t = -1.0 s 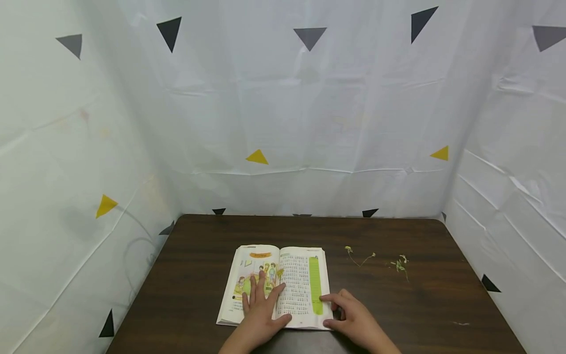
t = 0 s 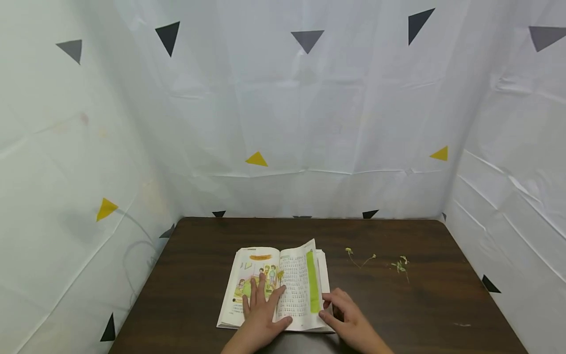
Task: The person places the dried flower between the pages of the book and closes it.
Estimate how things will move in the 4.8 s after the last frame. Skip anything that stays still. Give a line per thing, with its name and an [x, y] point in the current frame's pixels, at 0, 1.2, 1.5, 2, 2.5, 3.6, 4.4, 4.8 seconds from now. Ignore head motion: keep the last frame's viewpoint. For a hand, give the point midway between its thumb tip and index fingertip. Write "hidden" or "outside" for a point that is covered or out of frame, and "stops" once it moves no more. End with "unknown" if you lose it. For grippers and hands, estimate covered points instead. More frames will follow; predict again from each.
left hand: [290, 297] [298, 300] [299, 294] [284, 296] [257, 291] [286, 300] [301, 303] [301, 303]
right hand: [319, 300] [298, 313] [298, 312] [299, 311] [298, 312] [298, 319] [299, 320] [311, 314]

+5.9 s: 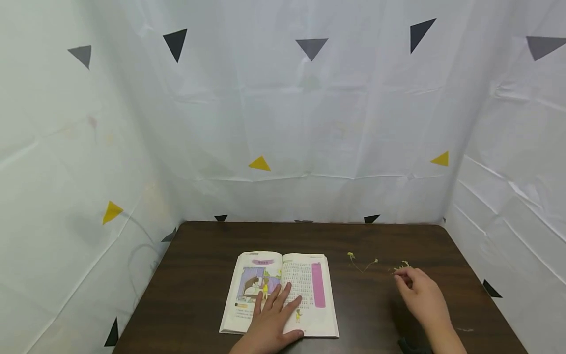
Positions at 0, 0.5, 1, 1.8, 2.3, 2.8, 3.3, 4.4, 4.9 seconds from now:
branched leafy dried flower sprig: [403, 266] [403, 266] [403, 270] [402, 280] [399, 279] [405, 276] [399, 277] [363, 276] [331, 282]
right hand: [391, 272] [406, 273] [404, 278] [406, 282] [406, 285] [407, 283] [405, 274] [370, 275] [338, 279]

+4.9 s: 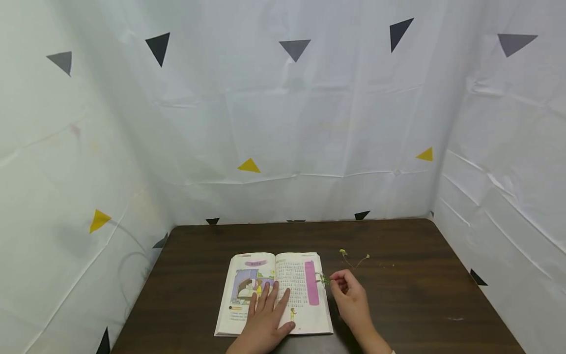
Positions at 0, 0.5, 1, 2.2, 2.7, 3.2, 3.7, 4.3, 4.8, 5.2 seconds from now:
branched leafy dried flower sprig: [324, 279] [293, 283] [288, 281] [283, 279] [278, 278] stops
right hand: [331, 276] [301, 278] [296, 276] [297, 281] [290, 286] [297, 294] [319, 308] [320, 306] [318, 306] [319, 301]

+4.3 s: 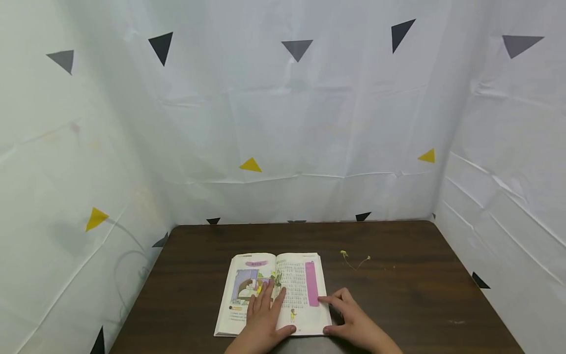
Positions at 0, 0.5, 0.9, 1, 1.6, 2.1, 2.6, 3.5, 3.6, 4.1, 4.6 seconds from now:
left hand: [293, 302] [293, 301] [293, 301] [293, 301] [293, 301] [291, 298] [289, 301] [253, 295] [249, 293] [253, 301] [303, 305]
right hand: [320, 307] [319, 307] [319, 302] [318, 304] [316, 299] [308, 308] stops

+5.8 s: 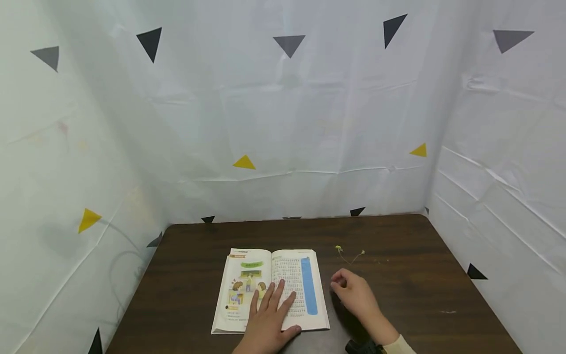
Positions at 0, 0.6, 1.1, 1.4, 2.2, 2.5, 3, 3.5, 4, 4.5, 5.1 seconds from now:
single-stem yellow dried flower: [340, 252] [340, 252] [340, 252] [340, 252] [338, 252] [331, 259] [333, 258] [329, 252] [326, 258] [319, 260] [282, 271]
left hand: [299, 304] [300, 303] [300, 304] [300, 304] [300, 304] [300, 304] [300, 304] [300, 304] [294, 300] [286, 298] [281, 292]
right hand: [330, 278] [345, 264] [344, 265] [343, 266] [342, 261] [342, 263] [341, 262] [334, 259] [329, 262] [321, 264] [286, 278]

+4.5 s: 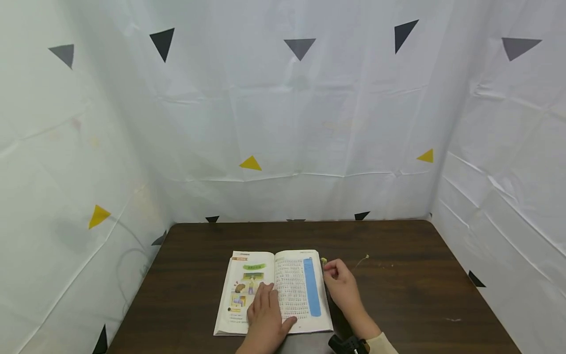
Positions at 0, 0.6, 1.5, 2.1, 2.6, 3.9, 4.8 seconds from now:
single-stem yellow dried flower: [324, 263] [286, 273] [278, 282] stops
left hand: [290, 300] [285, 294] stops
right hand: [325, 267] [290, 279] [284, 283] [282, 287] [312, 304] [315, 296] [311, 290]

